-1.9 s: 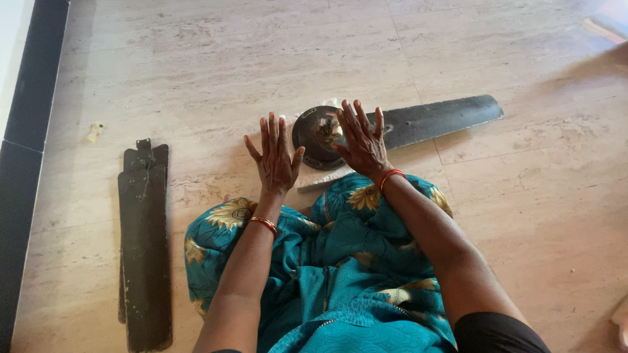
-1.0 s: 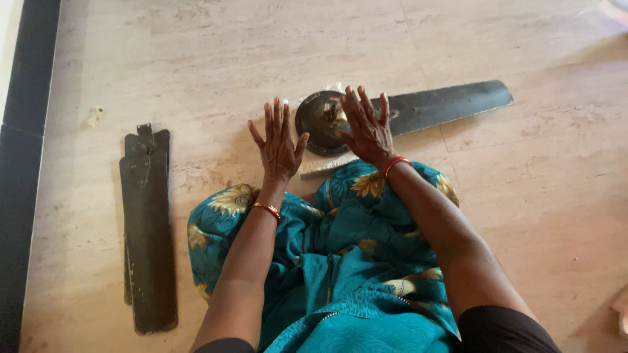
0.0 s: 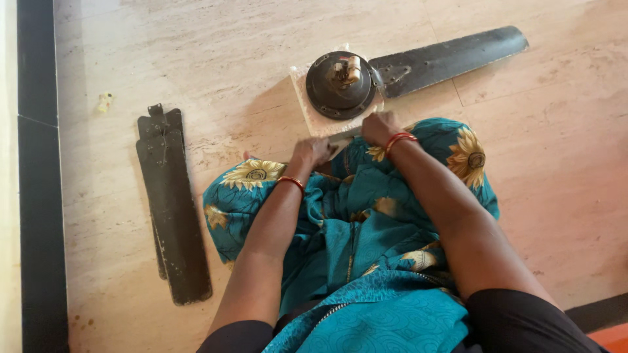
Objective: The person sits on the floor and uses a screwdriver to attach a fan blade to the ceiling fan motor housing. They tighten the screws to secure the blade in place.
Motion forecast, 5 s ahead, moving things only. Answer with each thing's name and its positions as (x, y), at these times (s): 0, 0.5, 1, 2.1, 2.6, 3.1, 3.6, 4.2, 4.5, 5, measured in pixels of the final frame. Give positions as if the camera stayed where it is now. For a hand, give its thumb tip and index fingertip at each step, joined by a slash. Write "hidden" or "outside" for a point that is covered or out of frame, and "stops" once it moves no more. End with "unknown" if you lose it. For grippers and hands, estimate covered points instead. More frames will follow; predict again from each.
green-handled screwdriver: hidden (363, 108) (360, 124) (436, 81) (451, 83) (444, 81) (450, 101) (390, 103) (394, 98) (419, 80)
round black fan motor housing: (341, 85) (341, 85) (341, 85) (341, 85) (341, 85) (341, 85) (341, 85) (341, 85) (341, 85) (351, 79)
small dark screw: hidden (341, 121) (341, 121) (356, 126) hidden hidden hidden (380, 87) (383, 78) hidden
left hand: (337, 144)/(326, 148) (337, 164)/(335, 162) (340, 160)/(328, 171) (341, 144)/(345, 141) (364, 143)/(364, 143) (369, 145)/(369, 144) (376, 133)/(384, 123) (368, 103)/(361, 97) (372, 99)/(365, 94) (391, 119)/(391, 104)
right hand: (364, 130)/(369, 130) (346, 143)/(353, 141) (369, 114)/(383, 103) (454, 74)/(460, 65) (473, 75)/(474, 71) (462, 68)/(461, 62) (458, 73)/(452, 71) (375, 105)/(377, 101) (381, 97)/(382, 93) (412, 78)/(415, 74)

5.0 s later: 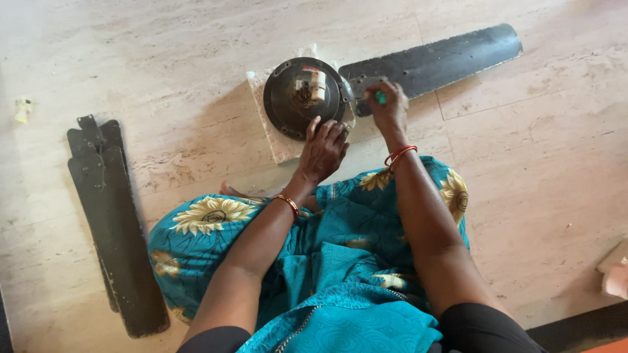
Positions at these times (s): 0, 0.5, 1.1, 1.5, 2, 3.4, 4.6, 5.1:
green-handled screwdriver: (377, 97) (397, 121) (401, 125) (380, 97) (364, 96) (357, 95) stops
dark metal fan blade: (432, 65) (431, 67) (437, 76) (443, 70) stops
left hand: (347, 144)/(347, 127) (343, 146)/(341, 123) (361, 138)/(364, 116) (358, 139)/(358, 117) (362, 141)/(361, 117) (364, 142)/(365, 115) (364, 144)/(363, 117) (360, 146)/(357, 134)
right hand: (370, 94)/(373, 90) (403, 92)/(402, 94) (405, 98)/(405, 98) (368, 91)/(369, 86) (351, 95)/(352, 88) stops

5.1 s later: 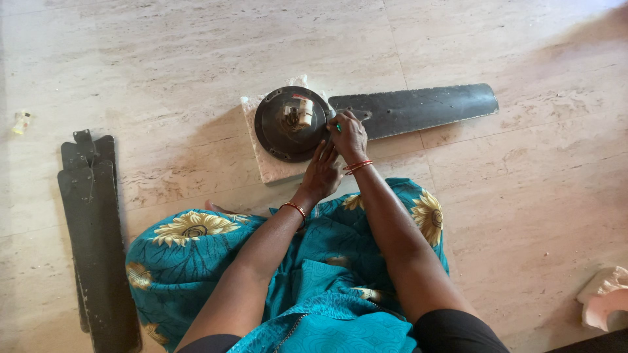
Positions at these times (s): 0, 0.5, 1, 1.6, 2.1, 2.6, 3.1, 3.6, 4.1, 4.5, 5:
green-handled screwdriver: (337, 126) (334, 128) (335, 127) (338, 128) (349, 123) (335, 129) (333, 126) (332, 128) (341, 127) (337, 125) (335, 126)
right hand: (329, 127)/(333, 123) (330, 124)/(329, 121) (331, 125)/(331, 117) (332, 127)/(332, 121) (344, 121)/(343, 117) (334, 126)/(332, 123) stops

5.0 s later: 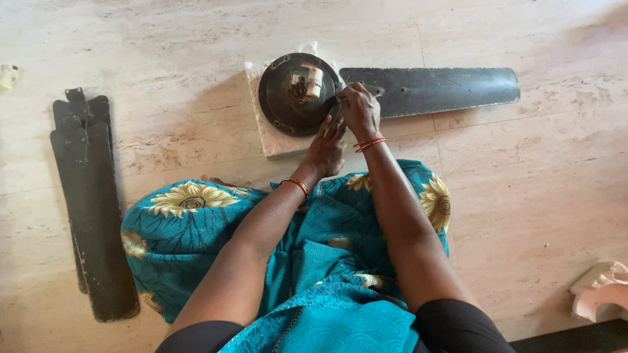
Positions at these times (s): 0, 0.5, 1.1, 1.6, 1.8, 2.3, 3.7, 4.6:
green-handled screwdriver: (342, 101) (341, 102) (340, 103) (345, 101) (342, 101) (354, 99) (319, 168) (319, 168)
left hand: (341, 159)/(341, 146) (341, 157)/(342, 147) (340, 160)/(341, 147) (341, 161)/(340, 148) (340, 160)/(340, 147) (342, 157)/(342, 147) (303, 140)/(305, 131) (280, 159)/(276, 141)

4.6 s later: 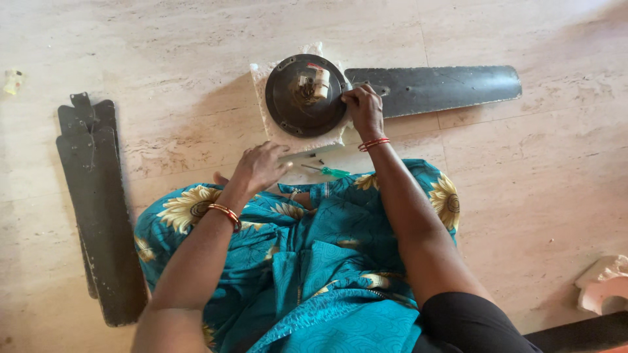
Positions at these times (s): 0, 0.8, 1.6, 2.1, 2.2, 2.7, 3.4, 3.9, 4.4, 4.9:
left hand: (290, 165)/(286, 147) (289, 152)/(283, 139) (288, 151)/(281, 139) (286, 149)/(281, 138) (286, 148)/(281, 138) (286, 148)/(281, 138) (287, 148)/(281, 138) (286, 148)/(281, 139) (286, 149)/(281, 139) (284, 142)/(282, 136)
right hand: (345, 97)/(347, 93) (346, 97)/(344, 94) (341, 102)/(341, 96) (347, 100)/(341, 94) (343, 104)/(341, 96) (343, 106)/(344, 95) (342, 104)/(344, 97) (344, 105)/(345, 97) (345, 104)/(346, 101) (411, 91)/(412, 84)

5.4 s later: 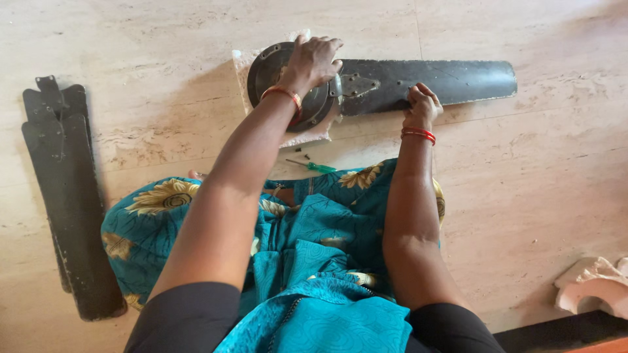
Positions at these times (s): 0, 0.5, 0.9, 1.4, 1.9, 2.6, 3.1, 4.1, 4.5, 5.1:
dark metal fan blade: (428, 83) (438, 76) (442, 80) (434, 92) (431, 92) stops
left hand: (338, 63)/(337, 47) (330, 90)/(346, 71) (340, 84)/(345, 68) (329, 82)/(338, 72) (329, 93)/(349, 59) (330, 94)/(348, 59) (328, 92)/(347, 58) (335, 92)/(346, 60) (334, 76)/(346, 61) (335, 68)/(346, 64)
right hand: (412, 88)/(418, 84) (419, 84)/(425, 82) (419, 87)/(426, 84) (404, 95)/(407, 91) (395, 92)/(396, 87) (353, 129)/(350, 120) (356, 126)/(352, 119) (337, 90)/(341, 89) (336, 93)/(334, 90) (334, 98)/(333, 94)

